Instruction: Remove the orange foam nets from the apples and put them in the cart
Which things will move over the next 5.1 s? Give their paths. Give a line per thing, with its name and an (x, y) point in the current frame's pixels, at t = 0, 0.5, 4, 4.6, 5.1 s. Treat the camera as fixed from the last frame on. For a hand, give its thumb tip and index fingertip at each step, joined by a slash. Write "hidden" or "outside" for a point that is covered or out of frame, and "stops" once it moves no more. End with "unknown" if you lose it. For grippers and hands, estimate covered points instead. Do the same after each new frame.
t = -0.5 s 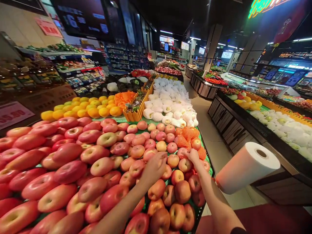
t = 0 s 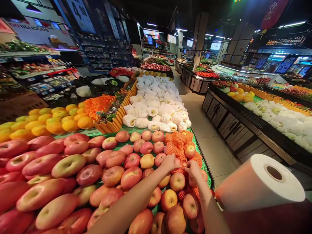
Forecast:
orange foam net bunch: (182, 167) (193, 158) (206, 129) (188, 137) (186, 132)
left hand: (181, 168)/(175, 160) (176, 168)/(174, 158) (170, 138)/(166, 131) (184, 139)/(184, 133) (175, 131)/(170, 121)

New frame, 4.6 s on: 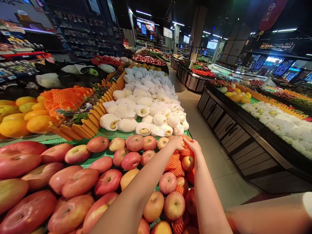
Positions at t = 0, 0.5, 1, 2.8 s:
orange foam net bunch: (187, 144) (185, 140) (191, 144) (201, 169)
yellowish apple: hidden (169, 132) hidden (101, 152)
left hand: (183, 147)/(182, 140) (173, 141)/(165, 127) unknown
right hand: (185, 139)/(189, 143) (189, 135)/(190, 139) (176, 143)/(180, 140) (183, 159)/(183, 157)

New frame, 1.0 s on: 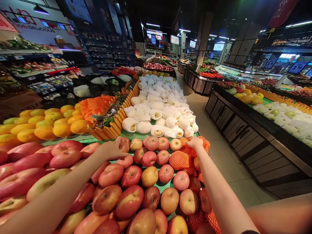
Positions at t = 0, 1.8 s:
orange foam net bunch: (202, 146) (213, 169)
right hand: (188, 144)/(191, 142) (195, 159)/(195, 157)

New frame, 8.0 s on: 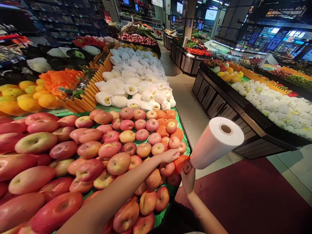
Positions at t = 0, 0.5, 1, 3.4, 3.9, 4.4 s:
orange foam net bunch: (181, 162) hidden hidden (157, 147) (121, 151) (139, 139)

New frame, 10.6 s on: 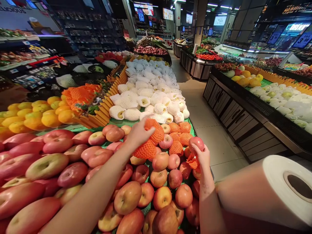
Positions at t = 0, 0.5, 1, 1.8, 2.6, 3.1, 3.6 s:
orange foam net bunch: (150, 140) (177, 135) (175, 138) (169, 139) (144, 136) (152, 140) (176, 129)
pink-red apple: hidden (209, 145) (202, 140) (183, 133) (192, 130) (197, 128) (206, 127)
orange foam net: hidden (199, 157) (196, 153) (180, 147) (187, 142) (190, 140) (195, 136)
left hand: (152, 124)/(150, 117) (191, 141)/(192, 135) (186, 140)/(187, 131) (175, 140)/(179, 127) (149, 125)/(149, 123) (158, 128)/(154, 131) (187, 128)/(190, 124)

